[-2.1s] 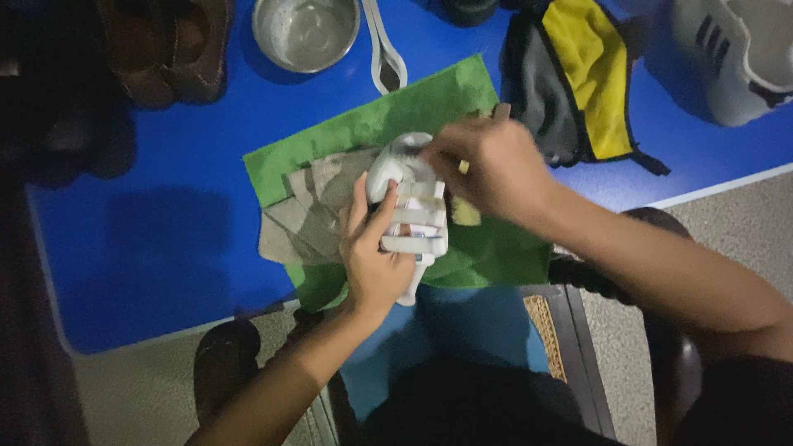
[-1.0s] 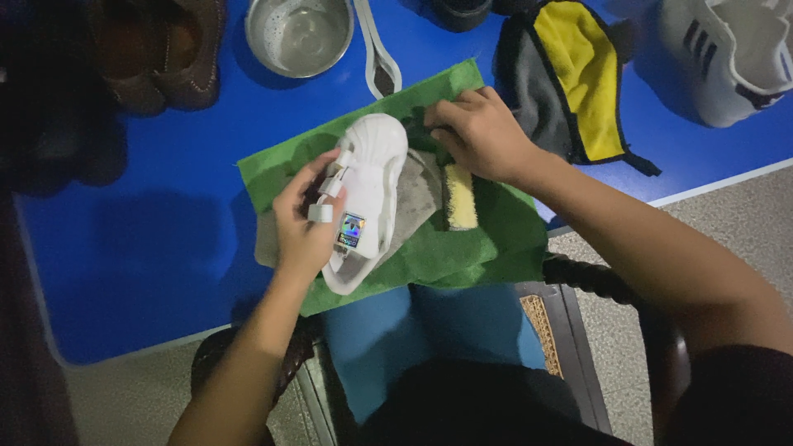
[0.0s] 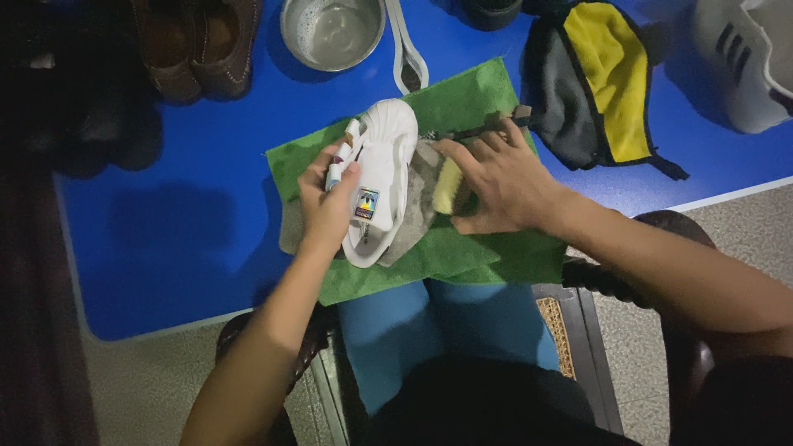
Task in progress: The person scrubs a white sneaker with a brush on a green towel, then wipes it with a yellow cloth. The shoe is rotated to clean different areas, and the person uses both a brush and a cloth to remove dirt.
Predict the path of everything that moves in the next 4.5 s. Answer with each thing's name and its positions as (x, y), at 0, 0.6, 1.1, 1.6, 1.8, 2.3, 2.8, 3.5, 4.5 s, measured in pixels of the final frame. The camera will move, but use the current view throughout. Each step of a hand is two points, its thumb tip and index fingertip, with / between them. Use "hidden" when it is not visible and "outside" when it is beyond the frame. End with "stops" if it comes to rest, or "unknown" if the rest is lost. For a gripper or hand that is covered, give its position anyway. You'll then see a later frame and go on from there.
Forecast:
white sneaker with black stripes and straps: (380, 181) (382, 185) (392, 202) (395, 201) (399, 201) (400, 194) (404, 196) (415, 203) (428, 204)
wooden block brush with yellow bristles: (454, 183) (485, 113) (478, 120) (470, 135) (478, 129) (476, 141) (467, 153) (470, 124) (480, 126)
left hand: (364, 157)/(349, 146) (356, 166)/(350, 144) (370, 176)/(375, 157) (370, 179)/(375, 163) (371, 187)/(367, 179) (368, 184)/(365, 174) (376, 186)/(376, 173) (392, 203)/(395, 159) (423, 223)/(427, 178)
right hand: (456, 223)/(439, 139) (483, 167)/(503, 103) (470, 172)/(504, 99) (461, 188)/(488, 96) (467, 170)/(505, 79) (470, 187)/(513, 108) (454, 212)/(504, 134) (456, 193)/(495, 133) (459, 184)/(504, 121)

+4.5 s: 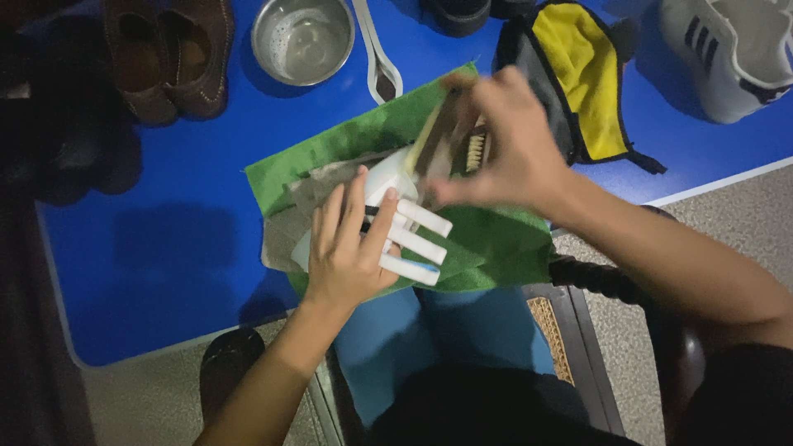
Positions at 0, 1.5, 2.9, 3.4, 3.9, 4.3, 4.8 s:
white sneaker with black stripes and straps: (394, 217) (381, 208) (386, 226) (373, 207) (363, 217) (364, 227) (361, 224)
black toothbrush: (479, 129) (479, 129) (479, 129) (479, 129) (451, 137) (446, 102) (426, 156)
wooden block brush with yellow bristles: (440, 136) (435, 124) (431, 160) (461, 100) (428, 195) stops
left hand: (390, 235)/(392, 190) (363, 223)/(369, 189) (370, 240)/(382, 200) (347, 224)/(361, 186) (337, 224)/(355, 180) (352, 231)/(364, 192) (342, 221)/(354, 163)
right hand: (424, 195)/(464, 130) (418, 156)/(480, 110) (426, 209)/(439, 173) (448, 153)/(485, 80) (473, 134)/(467, 123) (471, 93)/(472, 92) (457, 136)/(425, 134)

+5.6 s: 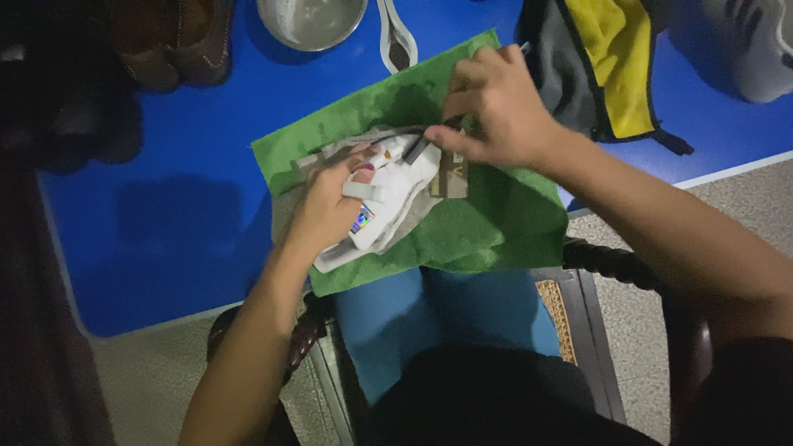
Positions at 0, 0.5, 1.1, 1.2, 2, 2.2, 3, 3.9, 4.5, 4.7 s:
white sneaker with black stripes and straps: (384, 198) (380, 197) (387, 195) (386, 198) (386, 195) (385, 196) (380, 195) (374, 177) (380, 169) (376, 170)
black toothbrush: (439, 130) (432, 135) (444, 130) (439, 148) (446, 141) (441, 148) (442, 144) (465, 109) (452, 120) (450, 122)
left hand: (363, 177)/(382, 155) (365, 172)/(381, 152) (353, 199)/(385, 155) (371, 182)/(384, 154) (369, 178)/(382, 154) (365, 182)/(382, 155) (363, 166)/(350, 194) (337, 158)/(338, 131) (330, 152)/(348, 141) (320, 156)/(342, 155)
right hand: (426, 138)/(448, 124) (422, 142)/(443, 132) (437, 137)/(458, 121) (429, 156)/(454, 142) (441, 146)/(460, 136) (430, 160)/(450, 145) (433, 154)/(454, 144) (451, 113)/(480, 112) (445, 121)/(472, 128) (441, 118)/(464, 122)

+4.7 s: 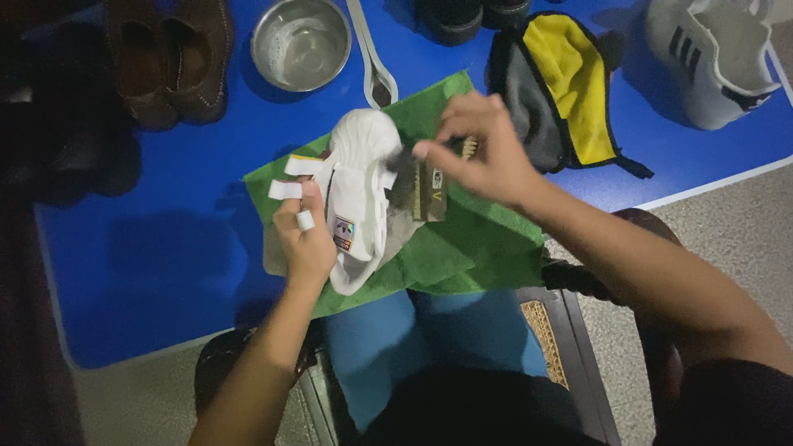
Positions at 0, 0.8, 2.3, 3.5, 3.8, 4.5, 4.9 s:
white sneaker with black stripes and straps: (358, 198) (363, 204) (368, 208) (383, 214) stops
black toothbrush: (421, 152) (429, 138) (399, 163) (430, 147) (432, 157) (426, 164) (423, 158)
left hand: (306, 187)/(327, 186) (322, 189)/(330, 170) (333, 189)/(340, 172) (357, 228)/(361, 181) (373, 233)/(377, 191) (370, 216)/(371, 184) (372, 218)/(372, 185)
right hand: (413, 149)/(435, 152) (425, 130)/(451, 136) (399, 162)/(422, 166) (413, 145)/(450, 152) (421, 163)/(451, 160) (420, 167)/(437, 166) (419, 159)/(441, 166)

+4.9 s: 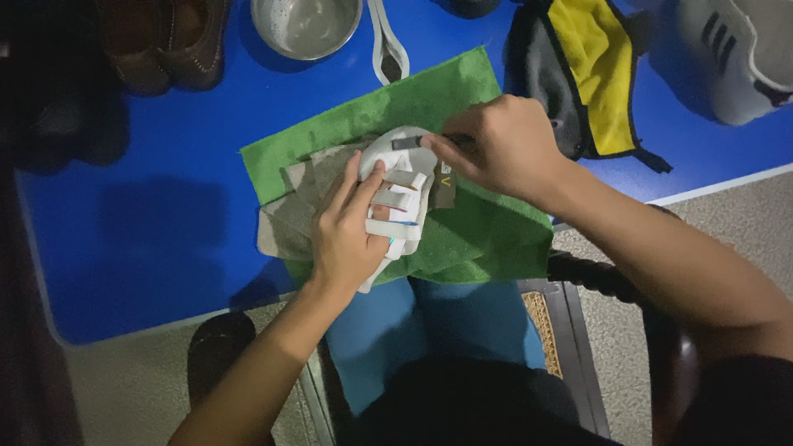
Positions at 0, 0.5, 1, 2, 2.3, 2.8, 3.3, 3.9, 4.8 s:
white sneaker with black stripes and straps: (396, 202) (399, 204) (387, 200) (370, 193) (376, 196) (385, 199) (378, 204) (366, 211) (364, 228)
black toothbrush: (439, 140) (445, 145) (437, 151) (419, 151) (428, 137) (453, 117) (461, 110) (467, 121) (444, 165)
left hand: (379, 201)/(381, 165) (389, 202)/(389, 168) (371, 189)/(370, 157) (341, 165)/(344, 151) (351, 175)/(355, 151) (362, 200)/(369, 158) (343, 176)/(357, 158) (333, 158)/(359, 159) (354, 175)/(376, 184)
right hand: (434, 141)/(457, 150) (442, 146)/(468, 153) (428, 150)/(456, 165) (408, 143)/(439, 172) (423, 128)/(447, 154) (443, 118)/(479, 142) (455, 104)/(500, 130) (453, 124)/(493, 146) (440, 156)/(461, 154)

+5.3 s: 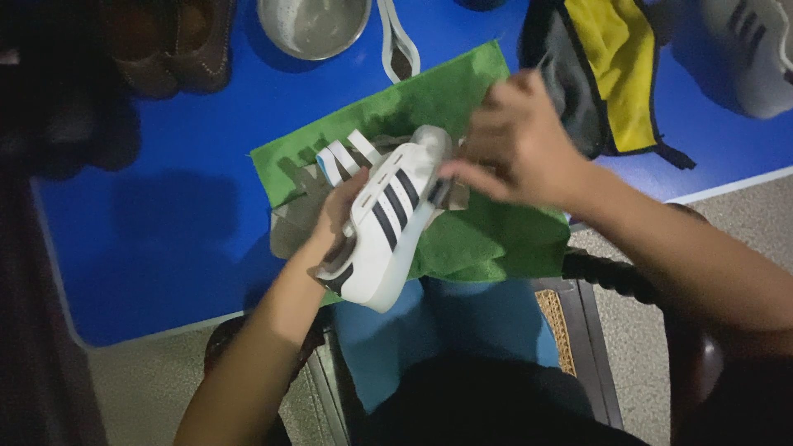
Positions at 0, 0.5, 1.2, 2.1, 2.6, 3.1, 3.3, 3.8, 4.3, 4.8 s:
white sneaker with black stripes and straps: (384, 219) (386, 204) (385, 207) (380, 220) (386, 223) (394, 224) (406, 213) stops
black toothbrush: (449, 180) (454, 144) (444, 152) (464, 155) (471, 148) (465, 161) (469, 131) (464, 128) (465, 125) (459, 122)
left hand: (366, 173)/(394, 179) (365, 164)/(373, 159) (365, 165)/(382, 162) (366, 175)/(383, 177) (376, 174)/(392, 177) (379, 176)/(403, 183) (376, 182)/(398, 176) (380, 207)/(359, 159) (382, 214)/(363, 163) (382, 213)/(355, 165)
right hand: (438, 176)/(467, 163) (444, 139)/(471, 126) (433, 152)/(467, 138) (454, 159)/(470, 151) (457, 151)/(478, 149) (446, 151)/(478, 146) (461, 116)/(503, 133) (467, 107)/(483, 127) stops

